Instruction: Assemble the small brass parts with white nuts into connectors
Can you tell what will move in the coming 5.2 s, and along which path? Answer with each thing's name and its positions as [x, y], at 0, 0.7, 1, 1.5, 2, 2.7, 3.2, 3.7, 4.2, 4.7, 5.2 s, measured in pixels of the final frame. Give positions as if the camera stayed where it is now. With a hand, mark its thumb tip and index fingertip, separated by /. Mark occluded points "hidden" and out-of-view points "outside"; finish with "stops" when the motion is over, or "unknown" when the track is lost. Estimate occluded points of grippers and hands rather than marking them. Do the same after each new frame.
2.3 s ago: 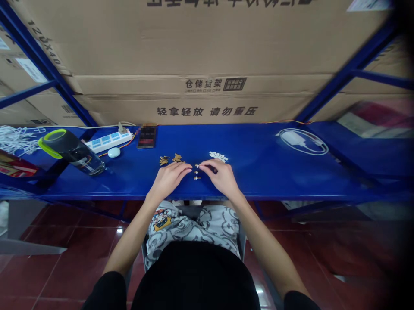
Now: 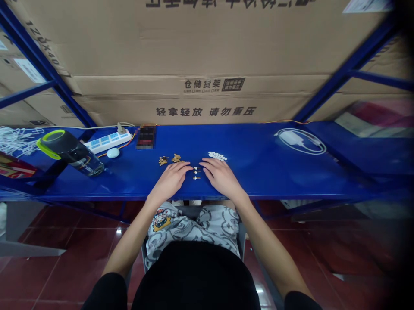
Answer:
small brass pin: hidden hidden hidden [182, 164] [184, 165] [183, 166] [182, 165] [181, 165] [184, 167] [191, 169] [193, 170]
small white nut: hidden hidden hidden hidden [219, 162] [214, 163] [215, 164] [212, 165] [207, 166] [195, 169] [195, 169]
left hand: [185, 173]/[193, 170] [178, 165]/[180, 161] [179, 166]/[181, 163] [181, 167]/[182, 166] [183, 168]/[184, 167] [184, 168]/[183, 167] [181, 167]/[181, 167] [179, 165]/[180, 166] [181, 167]/[182, 168] [189, 170]/[190, 170] [190, 170]/[192, 170]
right hand: [205, 169]/[199, 164] [224, 162]/[221, 158] [226, 161]/[221, 159] [227, 161]/[222, 160] [221, 163]/[219, 163] [216, 166]/[213, 163] [217, 165]/[215, 167] [214, 166]/[211, 167] [210, 168]/[206, 167] [196, 170]/[195, 170] [196, 172]/[195, 171]

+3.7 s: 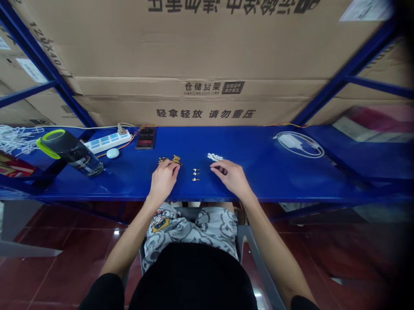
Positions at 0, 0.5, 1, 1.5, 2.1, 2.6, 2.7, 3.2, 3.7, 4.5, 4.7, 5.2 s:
small brass pin: [180, 166] [183, 168] [190, 171] [192, 171] [193, 175] [193, 170] [194, 166] stops
small white nut: [211, 166] [207, 167] [194, 170] [194, 171] [194, 174] [193, 170] [194, 166] stops
left hand: [178, 166]/[179, 167] [180, 168]/[181, 169] [188, 171]/[189, 171] [190, 171]/[191, 171] [193, 175]/[192, 173] [190, 171]/[191, 169] [189, 169]/[190, 166] [186, 172]/[191, 169] stops
right hand: [213, 168]/[211, 169] [209, 169]/[205, 168] [196, 171]/[194, 171] [195, 173]/[194, 172] [194, 177]/[193, 174] [197, 170]/[195, 170] [200, 166]/[198, 167] [202, 166]/[200, 168] [203, 166]/[199, 165] [207, 173]/[199, 165] stops

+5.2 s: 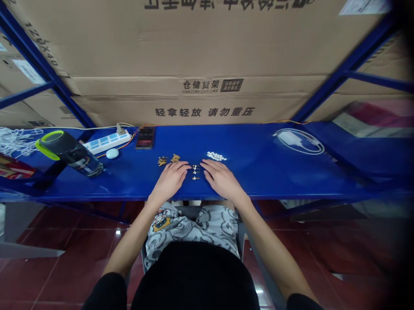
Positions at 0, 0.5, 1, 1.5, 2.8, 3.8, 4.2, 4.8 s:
left hand: [186, 171]/[192, 169] [186, 171]/[192, 169] [185, 170]/[190, 169] [178, 166]/[176, 162] [176, 166]/[177, 166] [183, 168]/[187, 168] stops
right hand: [206, 171]/[199, 164] [206, 171]/[199, 164] [213, 165]/[207, 161] [221, 161]/[219, 159] [190, 185]/[187, 166] [223, 154]/[217, 142] [194, 147]/[191, 137] [186, 151]/[181, 136]

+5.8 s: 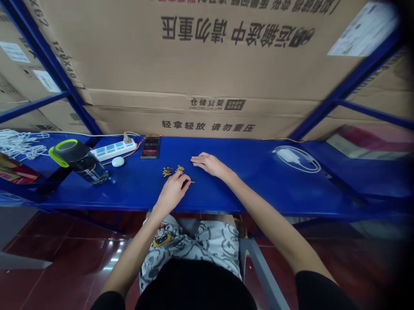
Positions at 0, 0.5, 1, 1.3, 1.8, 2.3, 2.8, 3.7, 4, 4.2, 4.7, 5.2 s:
right hand: [193, 165]/[188, 161] [179, 159]/[174, 158] [185, 159]/[184, 154] [185, 157]/[181, 156] [185, 153]/[181, 152] [175, 153]/[171, 154] [186, 154]/[181, 155] [185, 153]/[183, 152] [185, 155]/[182, 154] [182, 155]/[179, 155] [218, 152]/[213, 151] [223, 174]/[221, 172]

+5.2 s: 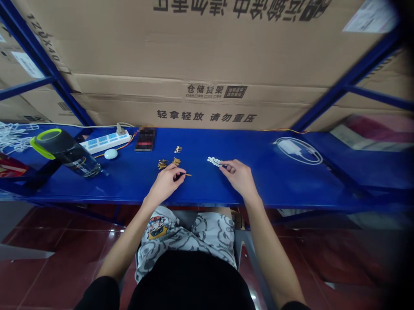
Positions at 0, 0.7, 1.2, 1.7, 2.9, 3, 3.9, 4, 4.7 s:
small brass pin: [188, 175] [190, 175] [192, 177] [193, 175] stops
small white nut: [220, 166] [207, 172] [198, 176] [196, 176] [198, 174] [198, 174] [199, 178] [199, 178] [198, 175]
left hand: [184, 175]/[187, 173] [186, 174]/[188, 175] [188, 175]/[189, 176] [191, 175]/[191, 175] stops
right hand: [222, 166]/[219, 164] [208, 172]/[206, 175] [201, 176]/[197, 177] [198, 179]/[196, 175] [201, 177]/[198, 173] [201, 177]/[198, 173] [203, 178]/[199, 177] [202, 179]/[200, 178] [201, 177]/[199, 173]

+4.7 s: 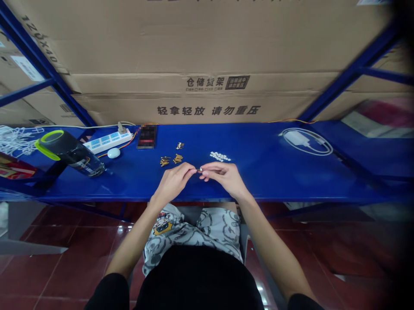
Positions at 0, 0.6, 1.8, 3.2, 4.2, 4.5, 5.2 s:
small brass pin: [197, 171] [198, 173] [192, 183] [193, 178] stops
small white nut: [201, 171] [199, 173] [191, 184] [191, 178] stops
small brass pin: hidden hidden hidden [180, 166] [180, 164] [184, 164] [189, 170]
left hand: [195, 171]/[196, 173] [197, 174]/[196, 174] [174, 165]/[175, 162] [177, 166]/[178, 167] [177, 165]/[180, 163] [182, 168]/[185, 164] [184, 170]/[185, 168]
right hand: [203, 172]/[201, 169] [200, 173]/[198, 173] [194, 182]/[193, 186] [224, 161]/[223, 160] [218, 161]/[218, 164] [218, 162]/[218, 164] [215, 165]/[213, 166]

